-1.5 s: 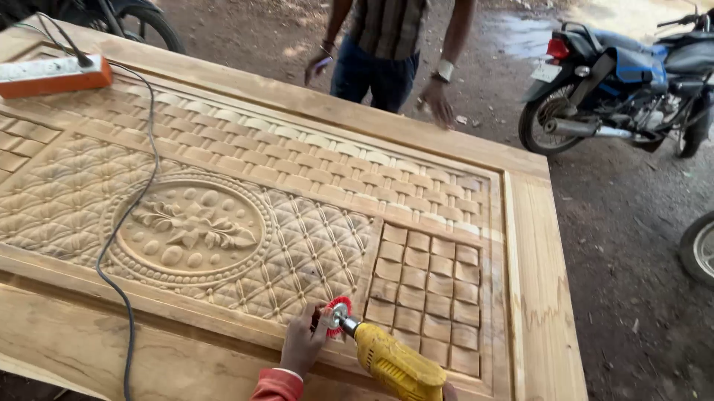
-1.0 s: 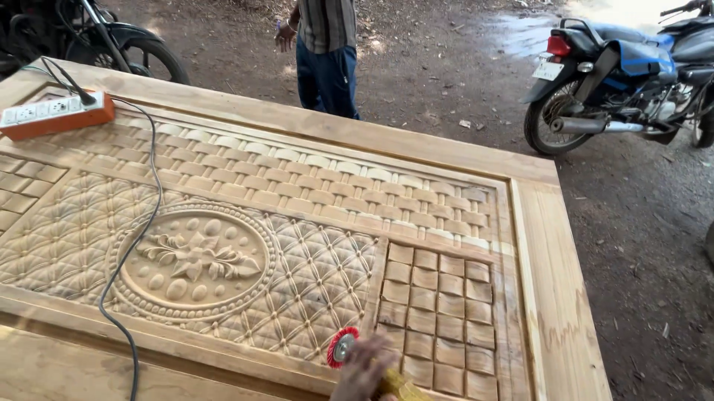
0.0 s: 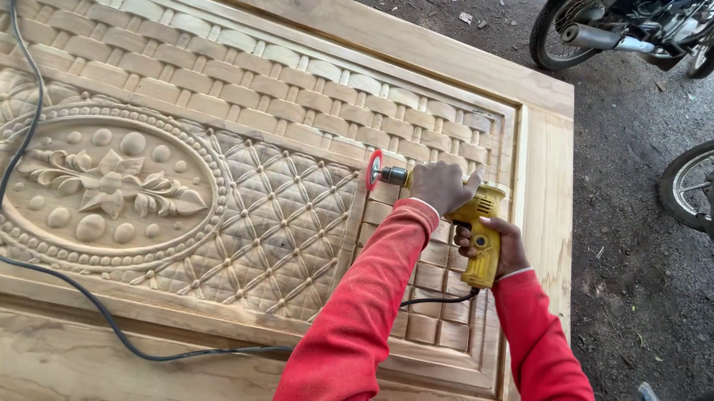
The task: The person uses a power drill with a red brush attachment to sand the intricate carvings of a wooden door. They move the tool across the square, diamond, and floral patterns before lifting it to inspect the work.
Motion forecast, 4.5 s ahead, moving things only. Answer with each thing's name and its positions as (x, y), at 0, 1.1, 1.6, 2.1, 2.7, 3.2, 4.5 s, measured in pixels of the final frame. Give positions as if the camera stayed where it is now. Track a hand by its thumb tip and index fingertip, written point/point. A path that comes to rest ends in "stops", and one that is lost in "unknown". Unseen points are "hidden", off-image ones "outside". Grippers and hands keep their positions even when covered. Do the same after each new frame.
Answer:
yellow power drill with red brush: (473, 207) (472, 216) (466, 248) (466, 273) (465, 309) (464, 336) outside
left hand: (480, 173)/(454, 188) (473, 180)/(449, 198) (471, 212)/(444, 224) (471, 241)/(443, 249) (473, 276)/(442, 284) (472, 298)/(440, 309) outside/(483, 389)
right hand: (486, 219)/(462, 215) (482, 224)/(460, 226) (477, 258)/(454, 257) (473, 292)/(452, 284) (474, 329)/(452, 322) (471, 357)/(445, 346) outside

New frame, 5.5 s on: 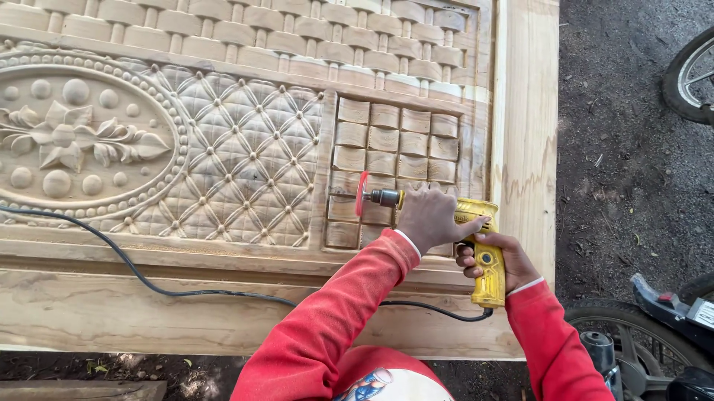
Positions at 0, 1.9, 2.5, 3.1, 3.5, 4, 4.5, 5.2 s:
yellow power drill with red brush: (471, 218) (414, 180) (468, 219) (474, 193) (475, 163) (485, 163) (467, 157) (474, 148)
left hand: (485, 221)/(443, 209) (444, 193)/(441, 187) (481, 214)/(438, 211) (486, 188)/(445, 190) (487, 158)/(449, 160) (494, 152)/(458, 162) (473, 148)/(444, 157) (477, 133)/(448, 145)
right hand: (480, 236)/(465, 237) (420, 201)/(404, 203) (481, 227)/(464, 228) (490, 203)/(472, 207) (488, 176)/(464, 179) (498, 172)/(472, 178) (480, 167)/(462, 171) (486, 155)/(469, 159)

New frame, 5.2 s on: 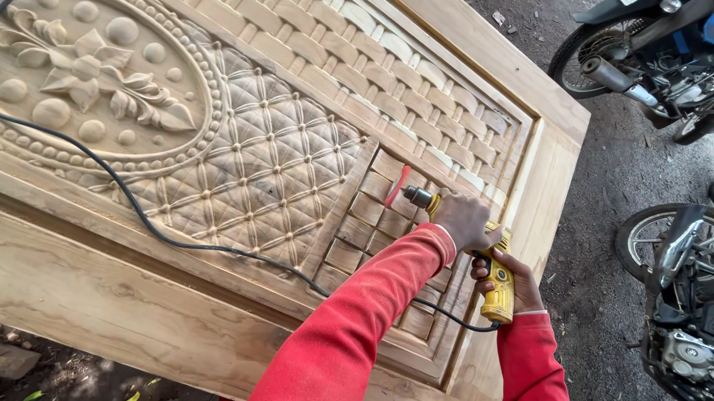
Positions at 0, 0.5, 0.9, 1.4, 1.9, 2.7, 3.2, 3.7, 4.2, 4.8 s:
yellow power drill with red brush: (491, 243) (491, 238) (494, 240) (494, 236) (510, 252) (517, 248) (516, 240) (517, 262) (509, 284) (500, 304)
left hand: (502, 232)/(469, 231) (502, 228)/(473, 223) (505, 232)/(475, 226) (503, 224)/(476, 222) (522, 248)/(490, 240) (526, 236)/(500, 236) (523, 223)/(501, 227) (524, 245)/(505, 244) (512, 267)/(493, 268) (504, 286)/(484, 287)
right hand: (499, 253)/(480, 250) (501, 247)/(483, 243) (501, 252)/(482, 249) (501, 245)/(478, 241) (514, 265)/(498, 256) (527, 259)/(505, 255) (527, 248)/(508, 246) (525, 270)/(504, 266) (515, 294)/(496, 291) (505, 313)/(488, 310)

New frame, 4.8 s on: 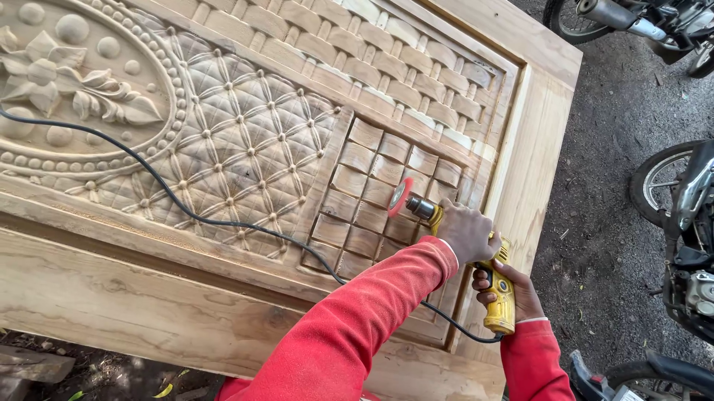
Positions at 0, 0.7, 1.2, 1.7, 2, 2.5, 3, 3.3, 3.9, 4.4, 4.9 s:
yellow power drill with red brush: (493, 254) (486, 288) (479, 317) (480, 347) (474, 370) (513, 375) (520, 324) (520, 273) (521, 252) (525, 251) (528, 231)
left hand: (495, 236)/(476, 239) (490, 270)/(471, 272) (482, 297)/(460, 299) (481, 331)/(457, 330) (476, 352)/(453, 346) (517, 363)/(489, 347) (521, 306)/(496, 299) (517, 252)/(493, 249) (519, 232)/(497, 232) (520, 235)/(504, 234) (527, 215)/(510, 214)
right hand: (500, 263)/(483, 262) (494, 300)/(477, 299) (486, 327)/(471, 324) (485, 357)/(469, 353) (480, 380)/(463, 374) (517, 392)/(501, 380) (524, 338)/(509, 331) (522, 288)/(508, 285) (527, 269)/(514, 269) (526, 263)/(510, 259) (532, 244)/(514, 241)

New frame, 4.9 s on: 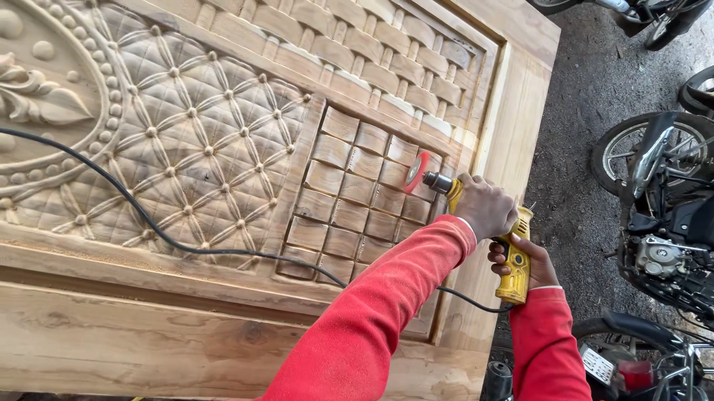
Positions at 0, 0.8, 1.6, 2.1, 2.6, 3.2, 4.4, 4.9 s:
yellow power drill with red brush: (513, 226) (510, 210) (533, 225) (539, 221) (537, 236) (527, 272) (489, 383) outside
left hand: (513, 211)/(495, 209) (523, 203)/(497, 185) (552, 234)/(522, 207) (553, 233)/(521, 200) (553, 246)/(519, 211) (543, 283)/(510, 246) outside/(479, 355) outside
right hand: (517, 239)/(498, 235) (519, 222)/(504, 222) (542, 244)/(528, 238) (545, 237)/(531, 229) (545, 251)/(533, 246) (533, 287)/(519, 282) outside/(476, 394) outside

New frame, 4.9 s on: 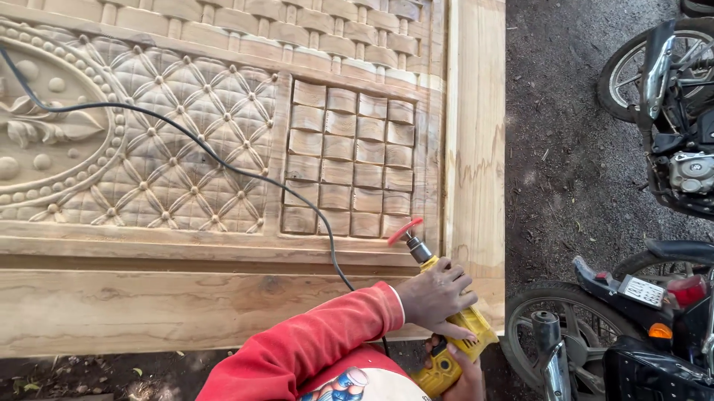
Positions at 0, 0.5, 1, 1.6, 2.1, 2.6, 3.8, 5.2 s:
yellow power drill with red brush: (460, 317) (459, 341) (433, 343) (433, 330) (355, 316) (351, 312) (365, 288) (362, 259)
black power cord: (226, 166) (226, 166) (226, 166) (211, 230) outside stops
left hand: (471, 341)/(460, 298) (462, 394)/(470, 342) outside/(439, 334) (277, 284)/(270, 274) (212, 369)/(193, 345) (365, 361)/(367, 308) (399, 311)/(367, 282) (382, 293)/(370, 260)
right hand: (450, 347)/(448, 326) (431, 378)/(466, 349) (408, 384)/(410, 358) (421, 397)/(428, 354) (366, 375)/(362, 345) (351, 351)/(369, 293) (372, 330)/(371, 300) (364, 302)/(365, 287)

